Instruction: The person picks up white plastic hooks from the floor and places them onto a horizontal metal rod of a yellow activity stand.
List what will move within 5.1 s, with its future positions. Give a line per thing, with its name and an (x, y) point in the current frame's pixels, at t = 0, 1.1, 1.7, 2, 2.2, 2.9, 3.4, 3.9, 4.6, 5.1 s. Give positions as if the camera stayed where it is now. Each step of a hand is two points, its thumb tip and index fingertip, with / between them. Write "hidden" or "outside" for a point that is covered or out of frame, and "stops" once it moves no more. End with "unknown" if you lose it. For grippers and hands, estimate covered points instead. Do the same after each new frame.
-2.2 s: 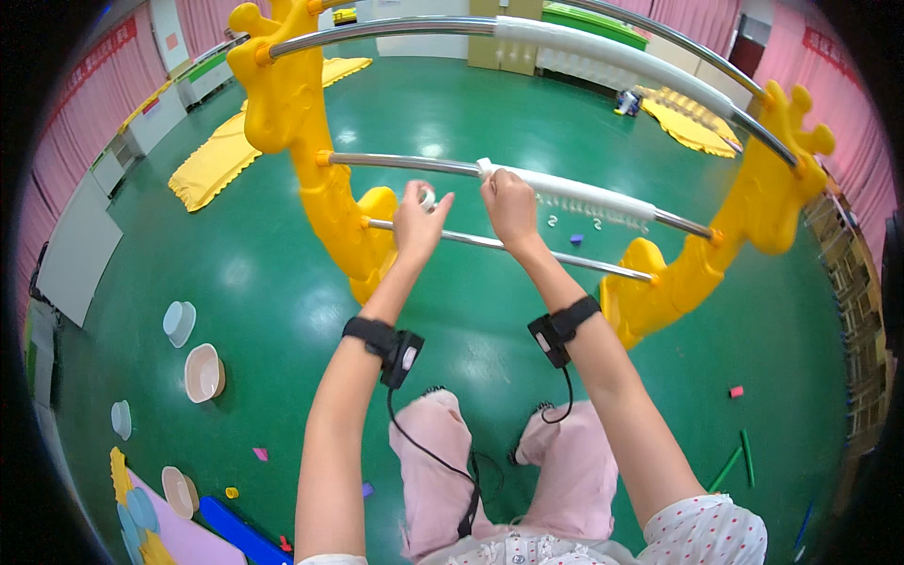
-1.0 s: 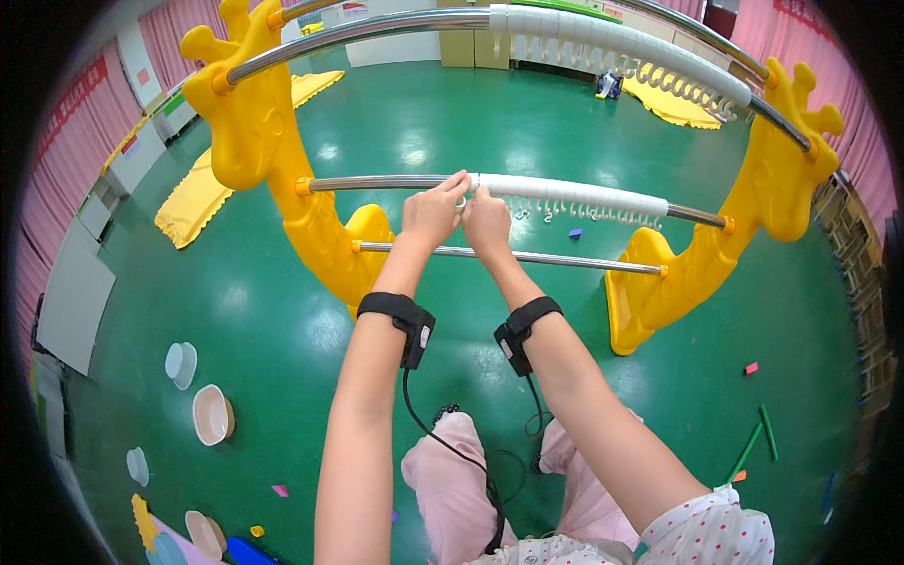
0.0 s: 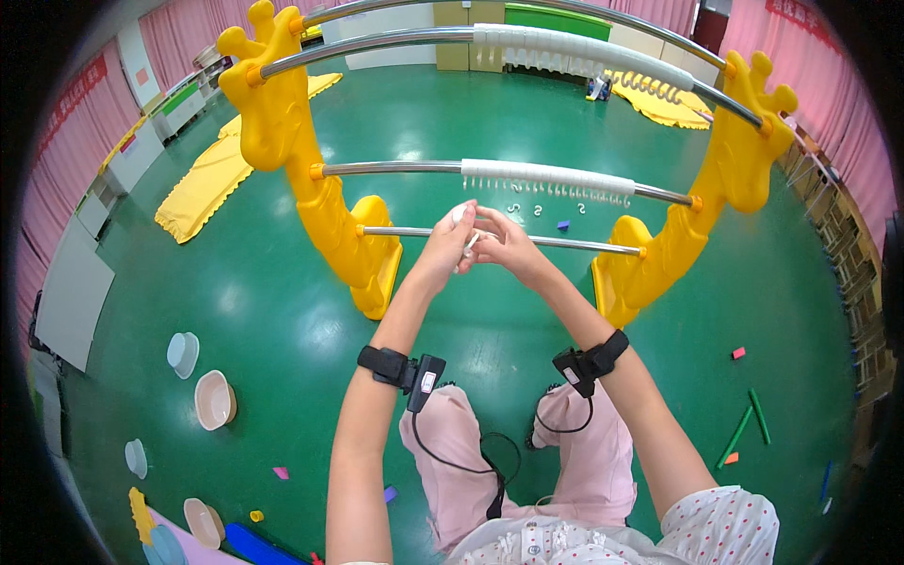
white plastic hook: (470, 243) (633, 187) (628, 184) (626, 186) (627, 189) (627, 185) (627, 186) (646, 183) stops
white plastic hook: (458, 215) hidden hidden hidden hidden hidden hidden (589, 199) (615, 280) (649, 318)
left hand: (470, 205)/(481, 199) (605, 194)/(600, 176) (603, 192)/(597, 177) (603, 193)/(598, 177) (604, 194)/(598, 178) (603, 194)/(598, 178) (605, 193)/(599, 178) (588, 167)/(585, 177) (594, 253)/(591, 263) (593, 193)/(588, 190)
right hand: (479, 233)/(473, 204) (633, 182)/(631, 173) (623, 183)/(620, 176) (622, 194)/(622, 180) (621, 196)/(622, 182) (619, 196)/(625, 179) (616, 196)/(624, 182) (638, 208)/(635, 190) (633, 293)/(628, 276) (662, 318)/(658, 314)

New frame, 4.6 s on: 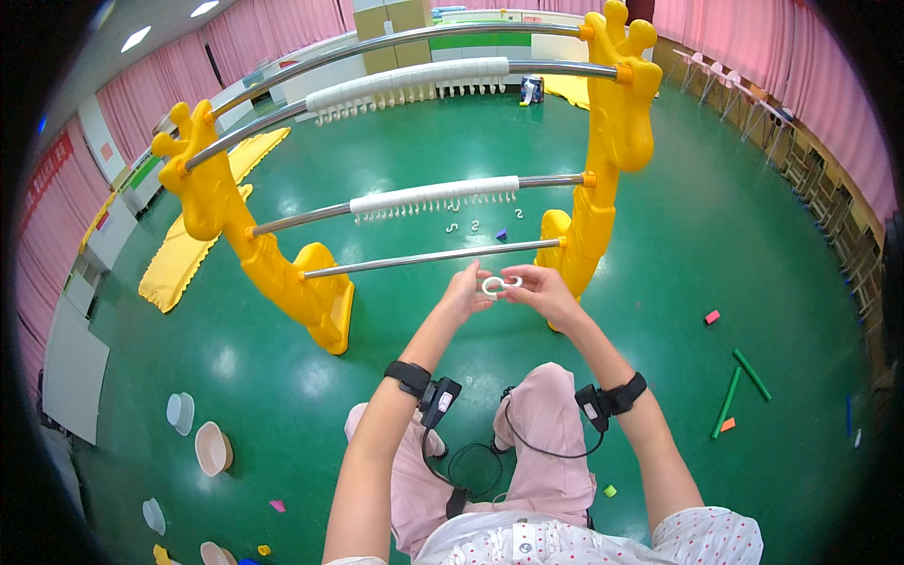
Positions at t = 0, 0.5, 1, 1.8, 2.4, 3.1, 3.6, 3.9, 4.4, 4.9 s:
white plastic hook: (499, 285) (559, 314) (566, 315) (566, 323) (552, 329) (547, 331) (542, 159) (514, 42) (506, 64) (510, 69)
left hand: (476, 264)/(481, 274) (481, 205)/(479, 203) (483, 207)/(481, 200) (468, 208)/(471, 205) (464, 206)/(466, 202) (433, 218)/(415, 206) (480, 148)/(472, 126) (496, 85)/(479, 55) (497, 85)/(506, 39) (500, 87)/(503, 58)
right hand: (510, 294)/(505, 279) (573, 311)/(570, 307) (572, 310)/(573, 301) (571, 320)/(571, 311) (557, 323)/(555, 314) (550, 327)/(549, 317) (545, 125)/(545, 109) (515, 44)/(512, 36) (508, 63)/(511, 53) (509, 81)/(523, 76)

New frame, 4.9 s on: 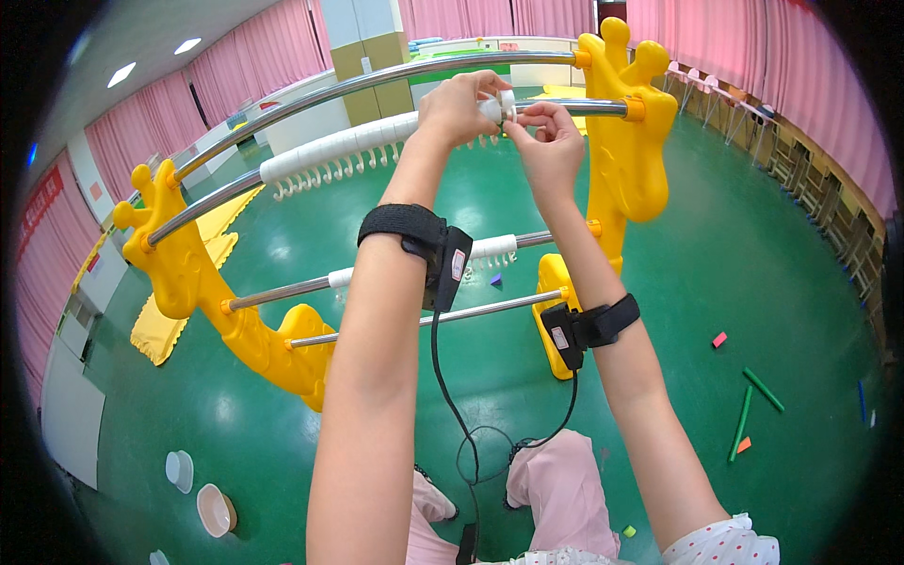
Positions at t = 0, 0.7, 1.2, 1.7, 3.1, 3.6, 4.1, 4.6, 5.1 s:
white plastic hook: (507, 105) (501, 108) (425, 86) hidden hidden hidden hidden hidden hidden
white plastic hook: (505, 256) (505, 256) (505, 256) (505, 256) (505, 256) (505, 256) (505, 256) (492, 265) (462, 281)
white plastic hook: (437, 280) (437, 280) (437, 280) (437, 280) (437, 280) (437, 280) (437, 280) (437, 280) (409, 242)
white plastic hook: hidden hidden (433, 261) (433, 261) (433, 261) (433, 261) (433, 261) (436, 273) (411, 241)
left hand: (500, 129)/(501, 93) (517, 112)/(503, 97) (440, 101)/(430, 84) unknown
right hand: (510, 122)/(527, 115) (509, 128)/(513, 121) (596, 379)/(586, 363) (803, 415)/(799, 412) (672, 107)/(672, 111) (523, 105)/(523, 108) (429, 230)/(420, 237) (442, 278)/(432, 280) (418, 244)/(412, 246)

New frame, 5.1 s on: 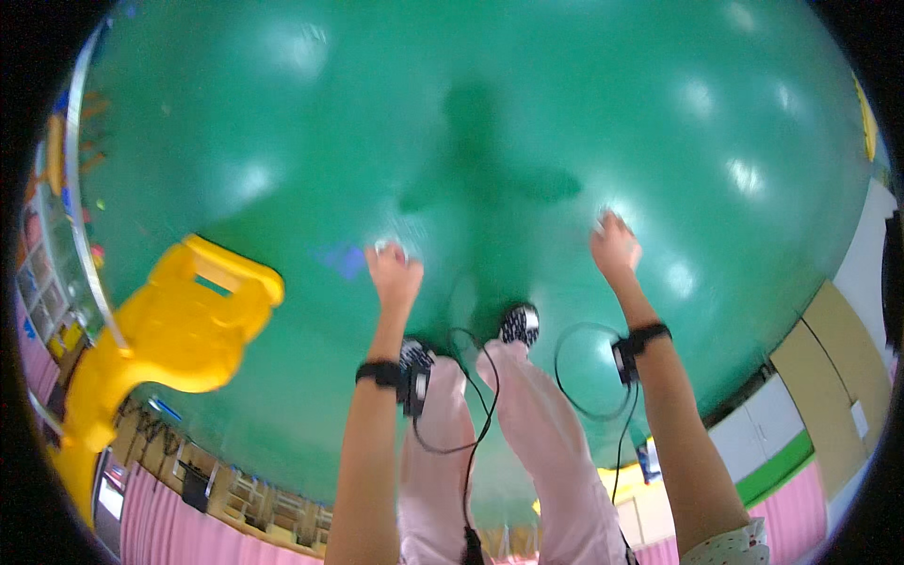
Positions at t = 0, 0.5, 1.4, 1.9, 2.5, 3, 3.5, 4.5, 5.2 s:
white plastic hook: (387, 249) (372, 191) hidden outside outside hidden hidden hidden hidden
white plastic hook: (400, 251) (392, 190) hidden outside outside hidden hidden hidden hidden
white plastic hook: (602, 222) (652, 161) hidden outside hidden hidden hidden hidden hidden
white plastic hook: (599, 226) (653, 170) hidden outside outside hidden hidden hidden hidden
left hand: (408, 261)/(399, 264) outside unknown
right hand: (591, 234)/(599, 219) (654, 52)/(666, 54) unknown

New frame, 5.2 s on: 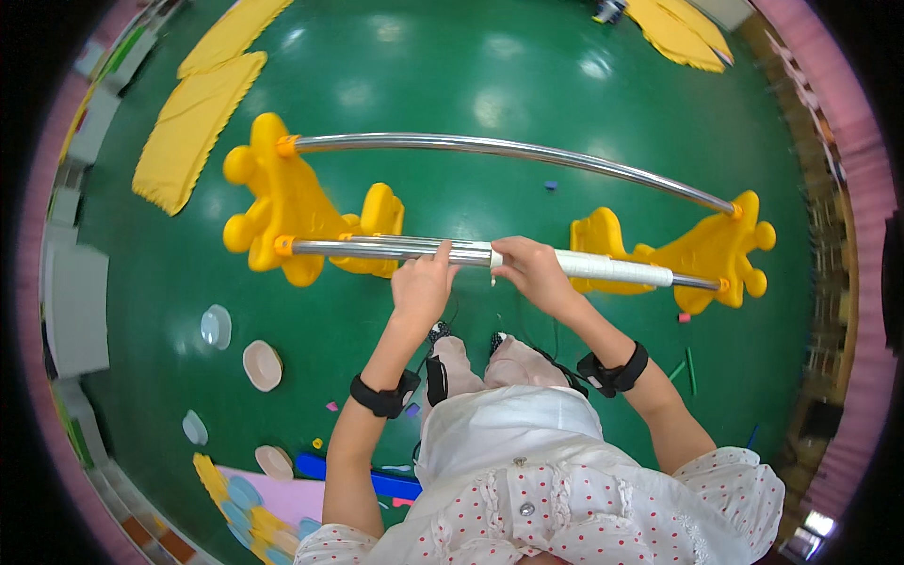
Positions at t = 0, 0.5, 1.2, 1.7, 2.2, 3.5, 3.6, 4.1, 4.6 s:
white plastic hook: hidden hidden hidden hidden (466, 364) (498, 314) stops
white plastic hook: hidden hidden hidden hidden (478, 352) (582, 316) (583, 320) (578, 326) (631, 309)
left hand: (454, 273)/(445, 248) (458, 272)/(448, 245) (456, 270)/(447, 246) (457, 264)/(448, 242) (478, 306)/(490, 321) (506, 278)/(503, 263) (510, 275)/(510, 260) (504, 274)/(504, 276) (504, 288)/(504, 289)
right hand: (497, 276)/(496, 250) (502, 269)/(500, 245) (500, 275)/(501, 257) (498, 267)/(498, 253) (480, 367)/(483, 337) (597, 323)/(589, 301) (597, 328)/(590, 305) (591, 333)/(588, 308) (645, 318)/(656, 295)

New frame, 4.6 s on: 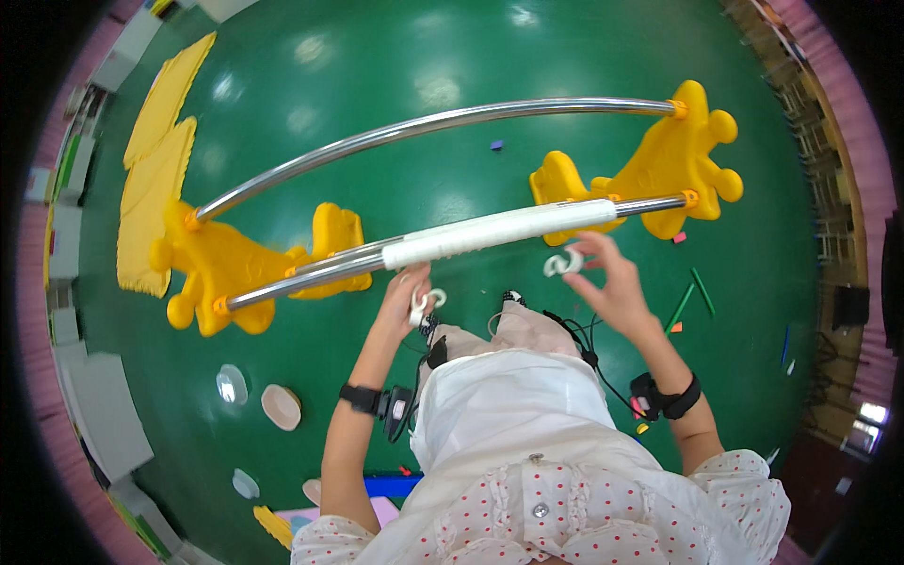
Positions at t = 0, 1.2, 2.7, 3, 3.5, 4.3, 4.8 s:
white plastic hook: (425, 304) hidden (547, 247) (510, 298) (495, 313) (563, 262) (555, 274)
white plastic hook: (564, 263) (655, 193) (655, 227) (611, 227) (613, 222) (647, 214) (647, 214)
left hand: (423, 281)/(427, 281) (570, 178)/(563, 180) (553, 209)/(548, 221) (508, 262)/(512, 273) (496, 279)/(499, 290) (569, 228)/(561, 232) (569, 248)/(558, 241)
right hand: (585, 268)/(590, 237) (604, 216)/(607, 210) (579, 233)/(572, 202) (559, 238)/(559, 211) (565, 239)/(557, 209) (586, 234)/(591, 200) (582, 224)/(588, 194)

